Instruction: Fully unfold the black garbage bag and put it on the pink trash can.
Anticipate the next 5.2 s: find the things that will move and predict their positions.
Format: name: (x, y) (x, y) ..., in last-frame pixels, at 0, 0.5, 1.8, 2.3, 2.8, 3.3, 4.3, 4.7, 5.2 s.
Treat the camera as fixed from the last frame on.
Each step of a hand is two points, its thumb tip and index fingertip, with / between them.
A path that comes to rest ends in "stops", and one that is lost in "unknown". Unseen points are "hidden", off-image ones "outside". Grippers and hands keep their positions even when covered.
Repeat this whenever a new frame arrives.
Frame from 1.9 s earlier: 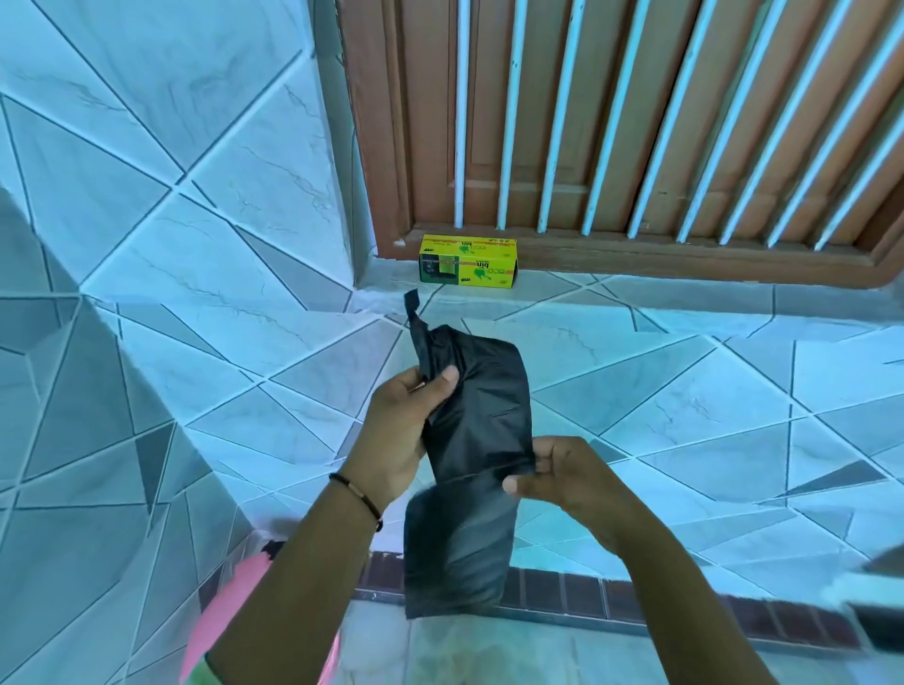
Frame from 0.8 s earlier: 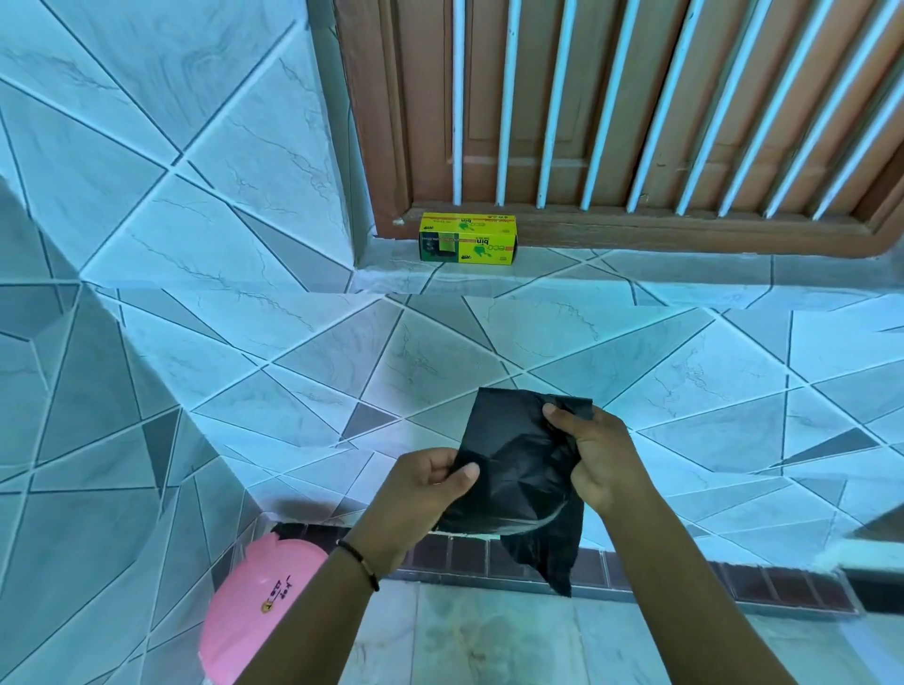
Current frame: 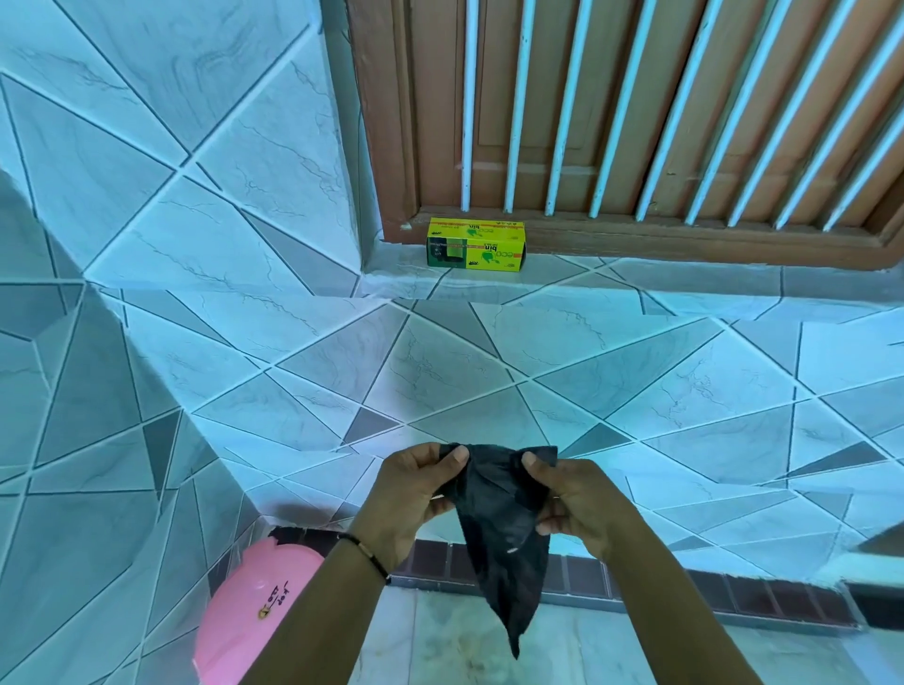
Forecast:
black garbage bag: (501, 523) (444, 521) (502, 499) (504, 484) (508, 518) (492, 482) (479, 485) (473, 486) (495, 458)
left hand: (465, 452)/(470, 461) (469, 439)/(470, 457) (464, 439)/(477, 437) (438, 424)/(451, 427) (488, 454)/(487, 495) (473, 439)/(473, 450) (431, 435)/(453, 443) (428, 440)/(444, 443) (500, 507)/(466, 402)
right hand: (520, 455)/(519, 481) (453, 465)/(465, 463) (533, 431)/(516, 459) (544, 437)/(544, 458) (532, 418)/(511, 435) (512, 447)/(515, 400) (549, 403)/(522, 422) (517, 457)/(512, 456) (543, 415)/(546, 424)

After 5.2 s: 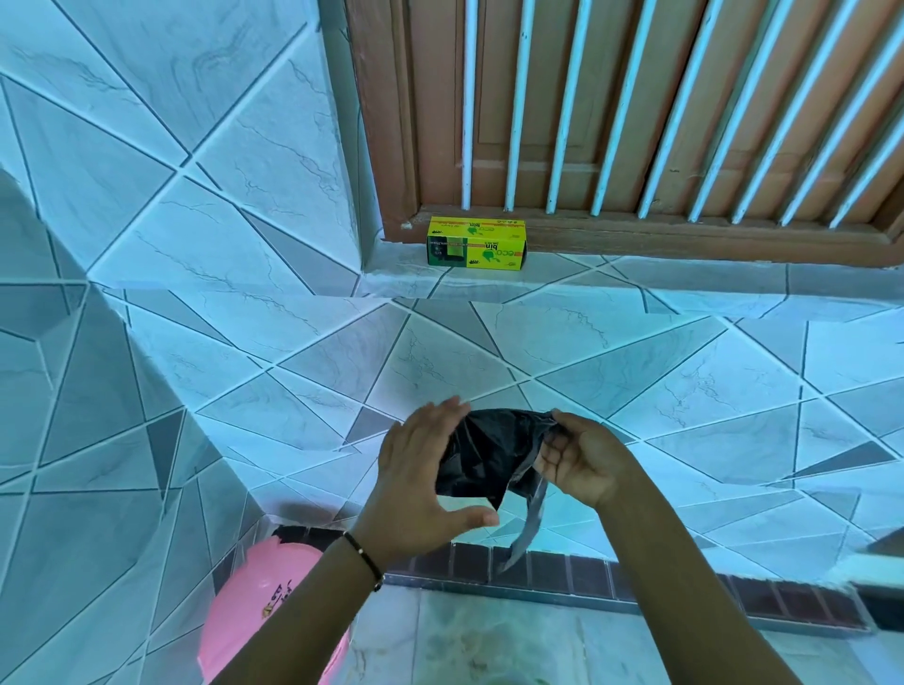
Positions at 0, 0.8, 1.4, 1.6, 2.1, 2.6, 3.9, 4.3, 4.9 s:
black garbage bag: (494, 458) (471, 524) (477, 534) (472, 534) (462, 522) (468, 508) (471, 513) (427, 497) (493, 459)
left hand: (499, 507)/(465, 401) (470, 461)/(475, 451) (480, 463)/(453, 473) (478, 473)/(464, 480) (475, 440)/(493, 474) (479, 457)/(486, 469) (399, 464)/(417, 459) (454, 422)/(395, 404) (436, 481)/(450, 406)
right hand: (543, 414)/(547, 424) (483, 441)/(489, 447) (474, 458)/(478, 454) (476, 455)/(476, 462) (481, 461)/(482, 468) (472, 473)/(477, 464) (515, 466)/(502, 480) (500, 496)/(463, 510) (564, 404)/(563, 387)

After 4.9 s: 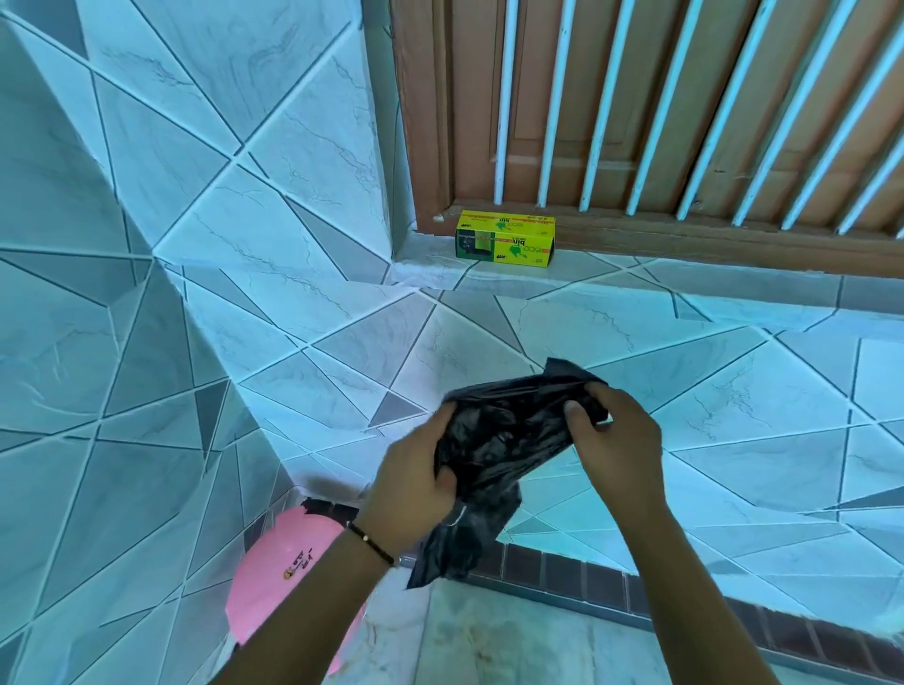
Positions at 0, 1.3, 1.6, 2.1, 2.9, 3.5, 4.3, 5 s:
black garbage bag: (497, 449) (276, 649) (275, 625) (345, 532) (341, 551) (336, 614) (374, 555) (345, 549)
left hand: (440, 464)/(460, 394) (212, 498)/(233, 531) (241, 574)/(261, 561) (165, 527)/(179, 515) (217, 510)/(211, 500) (279, 528)/(310, 508) (279, 510)/(312, 478) (291, 545)/(293, 526)
right hand: (573, 402)/(575, 385) (372, 571)/(334, 547) (295, 544)/(295, 516) (548, 539)/(532, 517) (446, 548)/(443, 544) (368, 525)/(358, 490) (485, 450)/(483, 425) (433, 506)/(443, 499)

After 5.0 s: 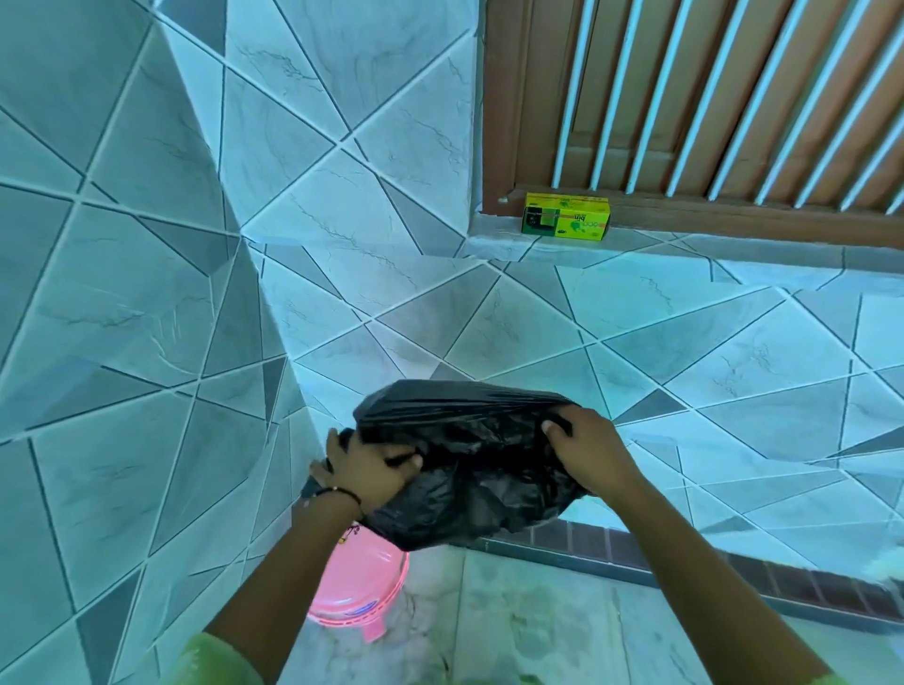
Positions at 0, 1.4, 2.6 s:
black garbage bag: (466, 460) (470, 465) (474, 393)
left hand: (423, 456)/(409, 451) (384, 474)/(394, 427) (344, 366)/(319, 325)
right hand: (544, 418)/(545, 418) (589, 477)/(547, 477) (619, 338)/(624, 325)

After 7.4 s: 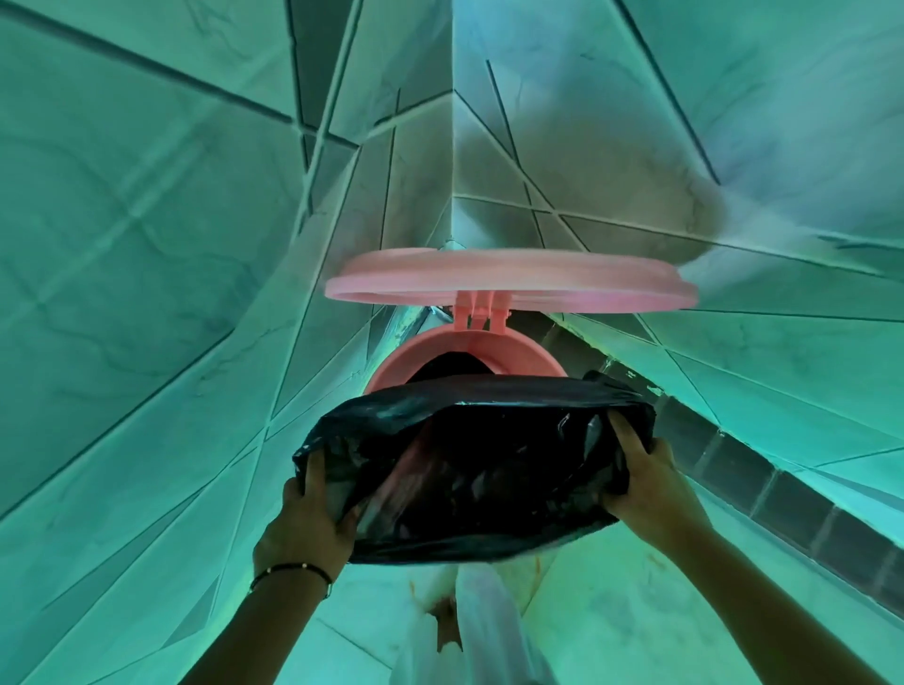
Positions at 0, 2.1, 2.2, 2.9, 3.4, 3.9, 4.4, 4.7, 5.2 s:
black garbage bag: (477, 466) (479, 449) (479, 444) (479, 428) (474, 437) (474, 437) (481, 471) stops
pink trash can lid: (508, 280) (508, 280) (508, 280) (508, 280) (508, 280) (508, 280) (517, 287) (506, 388) (464, 446)
left hand: (359, 501)/(313, 442) (355, 425)/(345, 391) (378, 416)/(361, 385) (398, 379)/(391, 341) (369, 367)/(384, 371) (335, 404)/(349, 387) (344, 299)/(341, 258) (357, 405)/(342, 394) (391, 521)/(385, 506)
right hand: (596, 493)/(607, 404) (563, 354)/(563, 347) (548, 346)/(560, 330) (543, 341)/(539, 319) (559, 371)/(554, 382) (618, 406)/(604, 395) (707, 320)/(629, 315) (704, 408)/(643, 409) (548, 540)/(551, 518)

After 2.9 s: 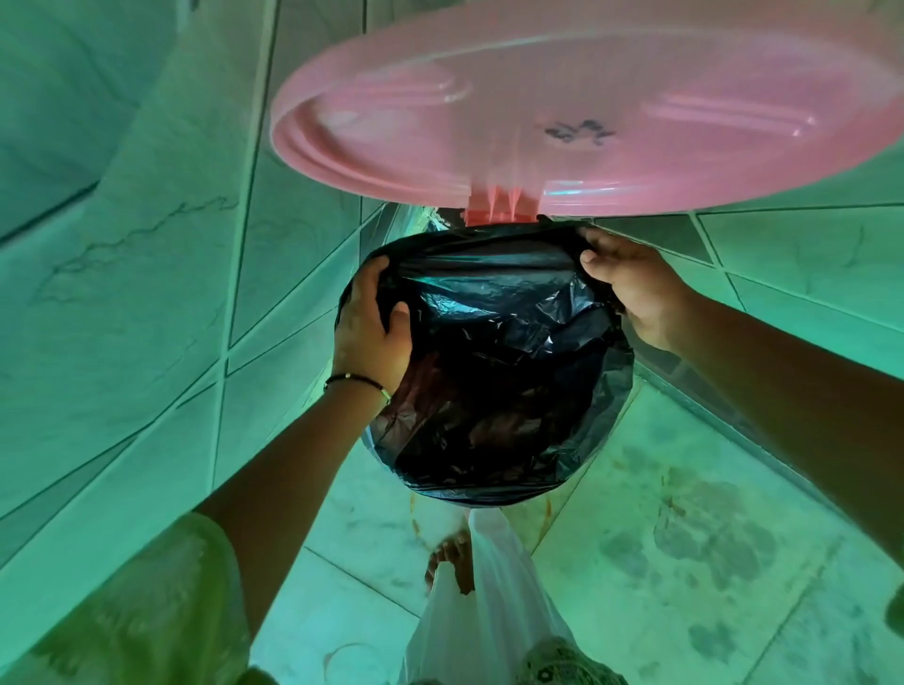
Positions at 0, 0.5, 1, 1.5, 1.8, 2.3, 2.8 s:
black garbage bag: (494, 364) (488, 375) (490, 374) (507, 418) stops
pink trash can lid: (579, 113) (579, 113) (579, 113) (575, 131) (550, 295) (479, 383) (484, 365)
left hand: (396, 303)/(386, 255) (359, 289)/(379, 294) (317, 332)/(333, 311) (282, 126)/(283, 71) (322, 319)/(301, 303) (387, 474)/(379, 455) (392, 465)/(378, 446)
right hand: (578, 258)/(572, 232) (593, 298)/(586, 311) (667, 340)/(653, 325) outside/(757, 179) outside/(767, 329) (581, 499)/(584, 473) (572, 480)/(598, 459)

